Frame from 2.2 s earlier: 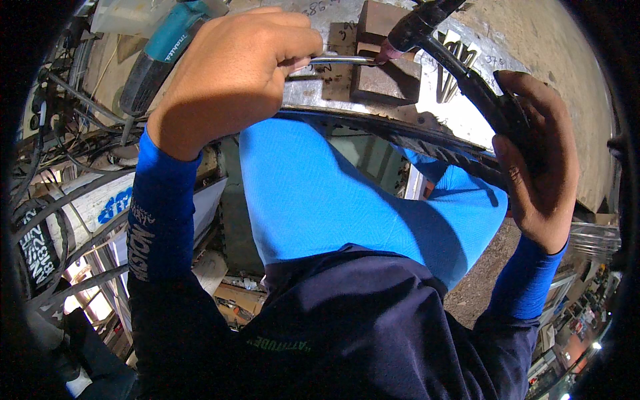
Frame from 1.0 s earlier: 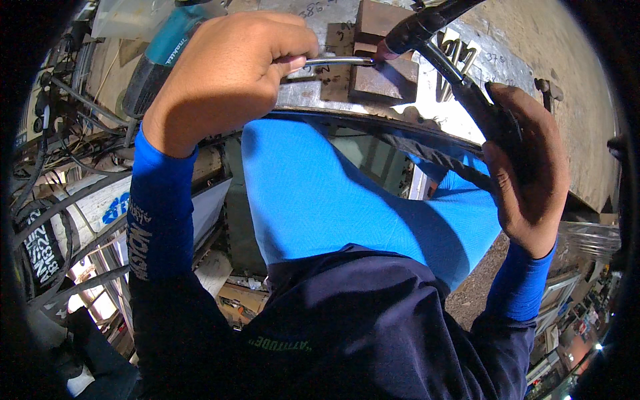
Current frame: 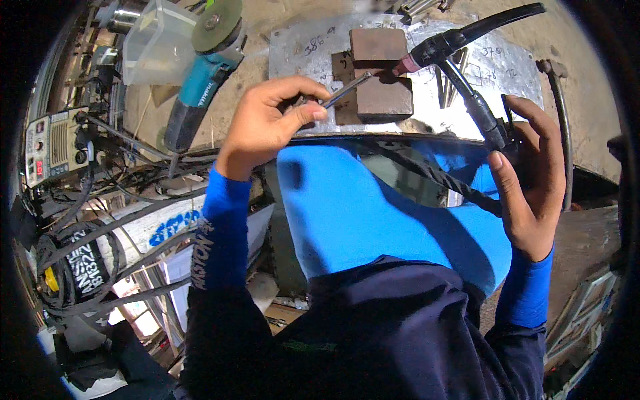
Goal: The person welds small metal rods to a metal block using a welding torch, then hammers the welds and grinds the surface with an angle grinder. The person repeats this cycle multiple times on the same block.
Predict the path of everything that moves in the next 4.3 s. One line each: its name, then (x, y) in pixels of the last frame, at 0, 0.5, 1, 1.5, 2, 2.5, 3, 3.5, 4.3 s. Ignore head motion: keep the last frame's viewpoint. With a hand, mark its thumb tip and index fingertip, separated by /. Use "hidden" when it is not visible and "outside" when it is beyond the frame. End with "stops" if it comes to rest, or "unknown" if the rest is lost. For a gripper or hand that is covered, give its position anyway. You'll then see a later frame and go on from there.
black TIG welding torch with pink nozzle: (473, 102) (457, 107) (447, 109) (448, 110) (447, 115) (447, 113) (445, 111) (450, 111) (470, 145)
left hand: (321, 113)/(323, 102) (320, 113)/(323, 112) (323, 112)/(322, 115) (322, 113)/(323, 113) (320, 113)/(323, 114) (322, 113)/(323, 114) (322, 113)/(323, 114) (326, 110)/(322, 116) (317, 109)/(312, 116)
right hand: (496, 154)/(514, 101) (480, 160)/(497, 105) (469, 156)/(480, 103) (469, 156)/(484, 102) (466, 163)/(485, 110) (468, 159)/(474, 109) (466, 157)/(479, 106) (468, 157)/(480, 106) (465, 160)/(474, 111)

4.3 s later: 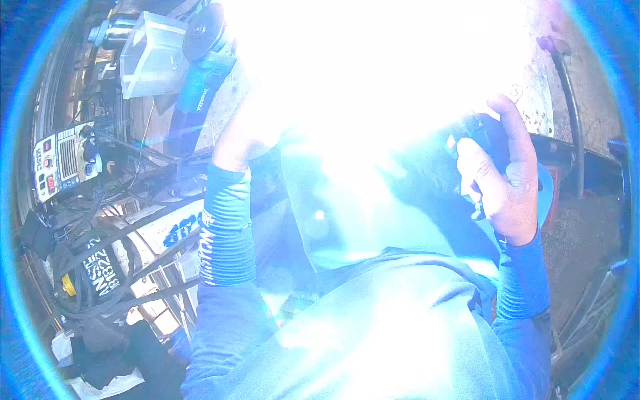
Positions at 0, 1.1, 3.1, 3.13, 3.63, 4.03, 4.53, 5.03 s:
black TIG welding torch with pink nozzle: (466, 126) (436, 91) (442, 93) (441, 93) (434, 89) stops
left hand: (308, 101)/(304, 108) (306, 94)/(303, 112) (302, 89)/(315, 107) stops

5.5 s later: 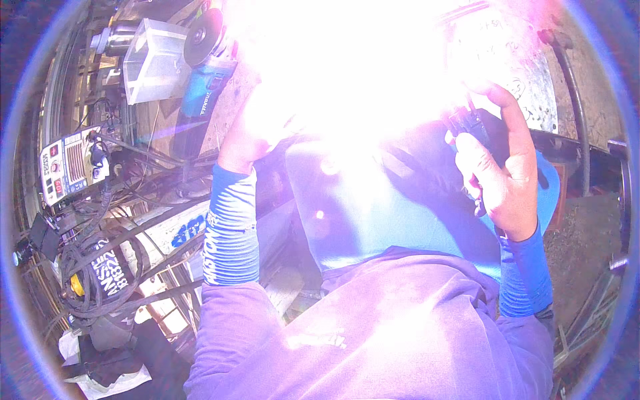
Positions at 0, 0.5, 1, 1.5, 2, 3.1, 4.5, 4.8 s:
black TIG welding torch with pink nozzle: (460, 122) (470, 93) (594, 252) (530, 247) (544, 225) (544, 249) (433, 106) (433, 109)
small bent steel rod: (328, 85) (328, 86) (326, 94) (317, 93) (306, 100) (328, 81) (331, 85) (331, 85)
left hand: (302, 93)/(303, 103) (306, 87)/(313, 108) (306, 99)/(319, 105) (305, 98)/(319, 102) (300, 104)/(315, 103) (303, 83)/(314, 88) (303, 92)/(313, 93) (306, 93)/(315, 93)
right hand: (461, 141)/(467, 89) (486, 139)/(499, 94) (603, 253)/(604, 237) (531, 236)/(527, 242) (542, 226)/(542, 228) (549, 246)/(549, 239) (453, 156)/(466, 103) (452, 158)/(467, 106)

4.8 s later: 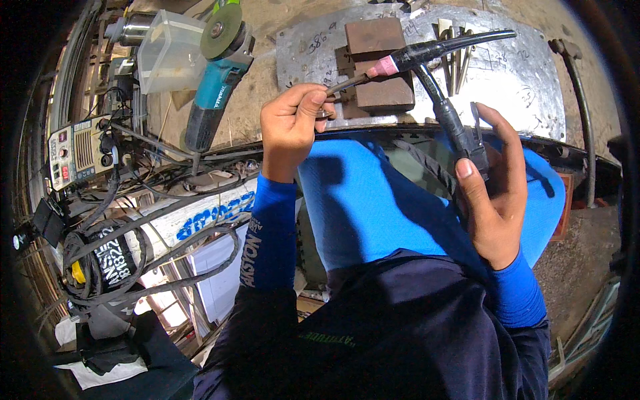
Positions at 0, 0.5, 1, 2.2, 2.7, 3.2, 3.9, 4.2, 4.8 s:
black TIG welding torch with pink nozzle: (445, 112) (457, 106) (569, 153) (506, 198) (535, 122) (559, 94) (556, 95) (555, 101) (553, 106)
small bent steel rod: (345, 85) (345, 85) (333, 90) hidden (569, 41) outside hidden hidden hidden
left hand: (320, 91)/(328, 92) (320, 91)/(328, 94) (305, 90)/(316, 102) (505, 218)/(547, 149) (558, 65)/(545, 34) outside (487, 35)/(473, 10) (496, 70)/(481, 13) (500, 59)/(491, 41)
right hand: (462, 161)/(478, 110) (469, 158)/(488, 111) (558, 198)/(569, 165) (495, 234)/(514, 201) (535, 167)/(551, 135) (562, 136)/(563, 112) (561, 142)/(568, 117) (560, 149)/(570, 123) (556, 159)/(562, 131)

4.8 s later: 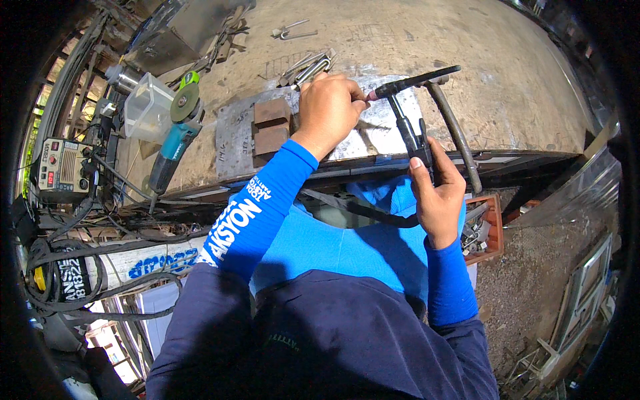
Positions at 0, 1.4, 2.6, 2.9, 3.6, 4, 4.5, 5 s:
black TIG welding torch with pink nozzle: (404, 126) (455, 284) hidden hidden hidden hidden hidden hidden
thin tungsten electrode: (366, 98) hidden (389, 190) (322, 234) (209, 131) (209, 123) (214, 116) (216, 115)
left hand: (364, 109)/(356, 98) (387, 215)/(399, 208) (195, 137)/(168, 132) (200, 135)/(175, 135) (203, 146)/(174, 147) stops
right hand: (413, 162)/(421, 142) (462, 272)/(449, 274) (389, 206)/(384, 201) (331, 241)/(326, 230) (224, 139)/(223, 137) (225, 133)/(225, 128) (230, 129)/(227, 124) (231, 128)/(229, 123)

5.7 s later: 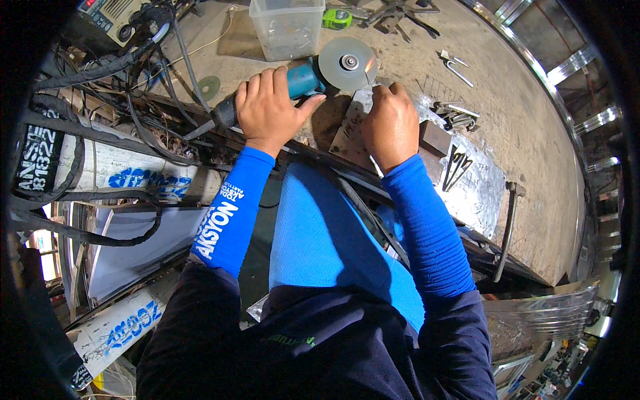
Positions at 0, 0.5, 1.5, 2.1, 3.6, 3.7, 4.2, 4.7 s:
right hand: (376, 109)/(378, 100) (379, 109)/(379, 97) (385, 96)/(384, 90) (383, 101)/(380, 93) (381, 107)/(380, 97) (381, 106)/(380, 97) (381, 104)/(382, 95) (383, 100)/(380, 89)

